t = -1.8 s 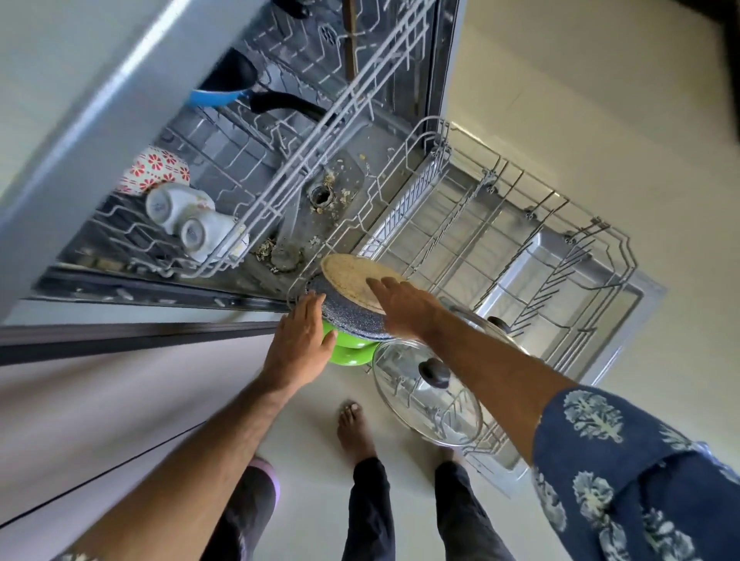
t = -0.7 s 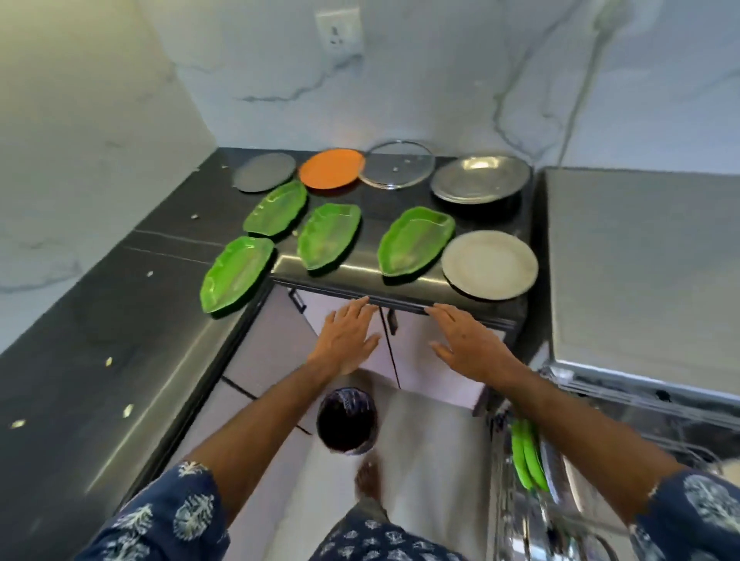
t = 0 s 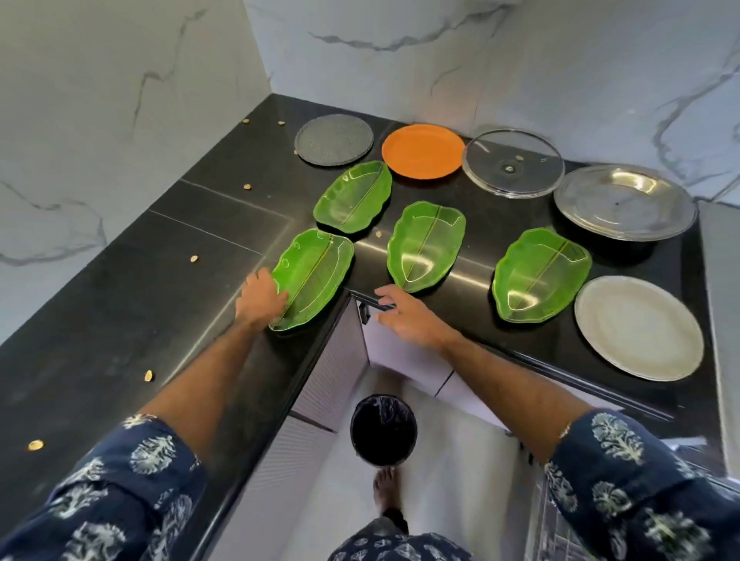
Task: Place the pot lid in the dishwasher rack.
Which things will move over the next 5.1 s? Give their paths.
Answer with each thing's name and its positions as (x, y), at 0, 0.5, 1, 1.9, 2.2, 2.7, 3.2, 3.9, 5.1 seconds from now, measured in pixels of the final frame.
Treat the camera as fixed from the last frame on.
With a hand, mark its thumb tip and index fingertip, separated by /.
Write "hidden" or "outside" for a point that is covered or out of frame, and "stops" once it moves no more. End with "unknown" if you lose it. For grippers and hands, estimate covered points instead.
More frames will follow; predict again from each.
green leaf-shaped plate: (310, 278) (327, 278) (645, 395) outside (697, 554) (658, 538) (649, 533) (657, 542) (645, 529)
left hand: (285, 294)/(267, 278) (293, 293)/(290, 286) (577, 392)/(573, 376) outside/(672, 555) (635, 535)/(636, 514) (633, 525)/(631, 494) (624, 523)/(635, 503) (624, 523)/(639, 506) outside/(682, 549)
right hand: (378, 316)/(378, 294) (378, 304)/(380, 295) (655, 411)/(644, 382) outside outside (656, 536)/(668, 523) (649, 534)/(646, 527) (662, 540)/(668, 540) outside

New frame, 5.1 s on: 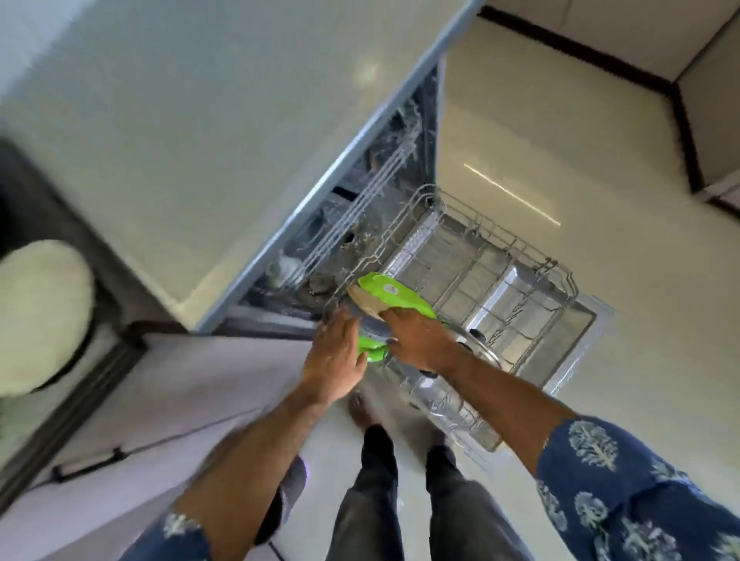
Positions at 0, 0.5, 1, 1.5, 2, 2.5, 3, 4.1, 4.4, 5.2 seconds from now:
green leaf-shaped plate: hidden outside outside outside outside outside (395, 450) (408, 276) (404, 283) (388, 298)
left hand: (361, 363)/(351, 326) (124, 500)/(79, 453) outside outside outside outside (309, 428)/(319, 420) (377, 308)/(376, 294) (380, 307)/(381, 291) (328, 396)/(318, 354)
right hand: (392, 343)/(387, 316) (174, 461)/(132, 413) outside outside outside outside (420, 457)/(407, 438) (400, 278)/(400, 265) (397, 290)/(402, 273) (356, 391)/(345, 351)

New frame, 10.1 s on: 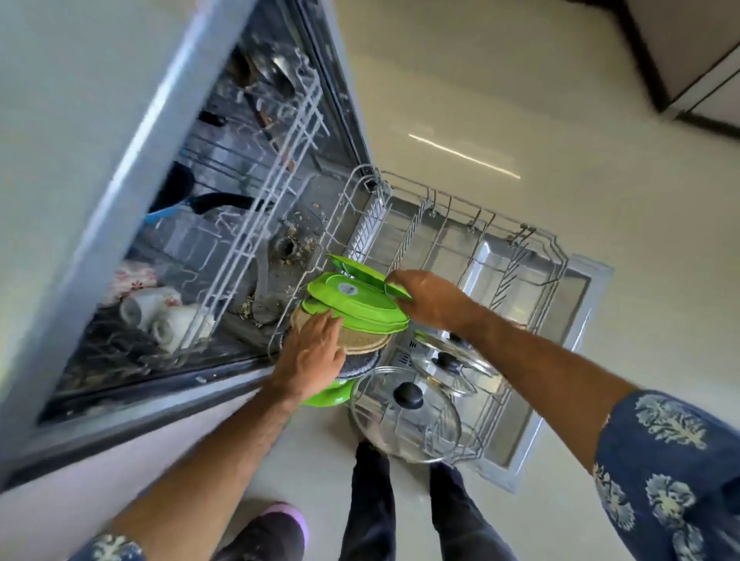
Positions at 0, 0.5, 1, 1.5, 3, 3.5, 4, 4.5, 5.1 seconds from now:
green leaf-shaped plate: outside outside outside outside hidden hidden (419, 438) (414, 254) (362, 241)
left hand: (344, 346)/(340, 314) outside/(201, 519) outside outside outside outside (255, 516)/(271, 481) (358, 316)/(358, 280) (354, 297)/(356, 258)
right hand: (400, 300)/(391, 281) outside/(232, 497) outside outside unknown

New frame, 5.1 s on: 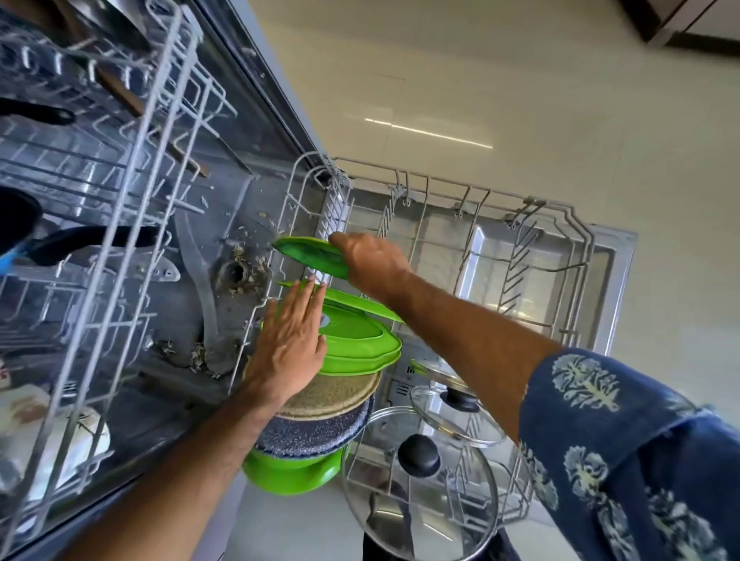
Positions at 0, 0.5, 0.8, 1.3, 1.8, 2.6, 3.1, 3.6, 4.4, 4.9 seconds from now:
green leaf-shaped plate: (321, 257) (334, 275) (327, 275) (353, 283) stops
left hand: (324, 333)/(318, 280) (321, 339)/(315, 287) (323, 338)/(314, 285) (319, 360)/(311, 301) outside unknown
right hand: (361, 257)/(335, 239) (368, 284)/(346, 264) (358, 283)/(343, 264) (412, 298)/(396, 256) outside unknown

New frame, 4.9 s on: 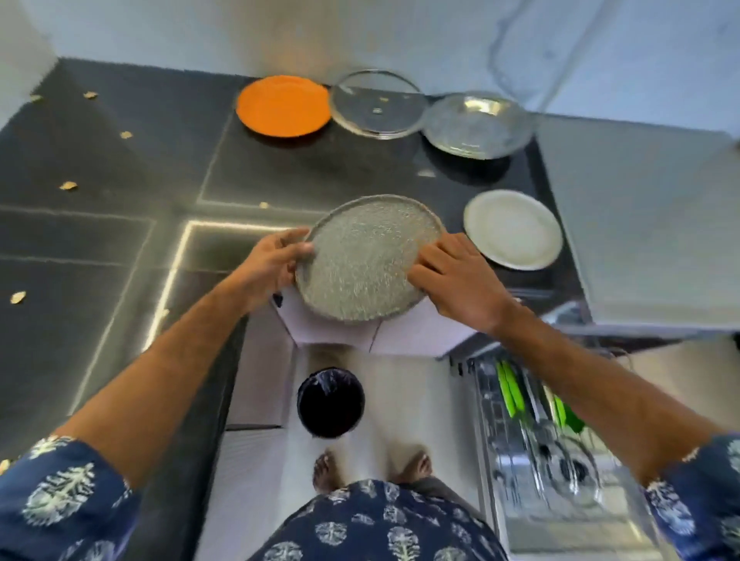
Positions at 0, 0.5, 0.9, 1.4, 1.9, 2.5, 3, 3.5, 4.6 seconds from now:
grey speckled plate: (370, 258) (672, 438) (720, 492) (714, 434) (651, 401) (631, 383) (623, 389) (704, 418) hidden
left hand: (314, 252)/(315, 240) (567, 380)/(574, 362) (643, 434)/(640, 408) (618, 406)/(621, 400) (590, 404)/(610, 394) (586, 401)/(602, 394) (590, 401)/(606, 390) (656, 440)/(664, 414) (522, 551)/(501, 482)
right hand: (436, 274)/(418, 275) (705, 499)/(727, 465) (735, 518)/(704, 516) (712, 452)/(703, 448) (654, 410)/(648, 402) (634, 393)/(630, 391) (625, 398)/(628, 395) (700, 460)/(696, 437) (614, 508)/(609, 446)

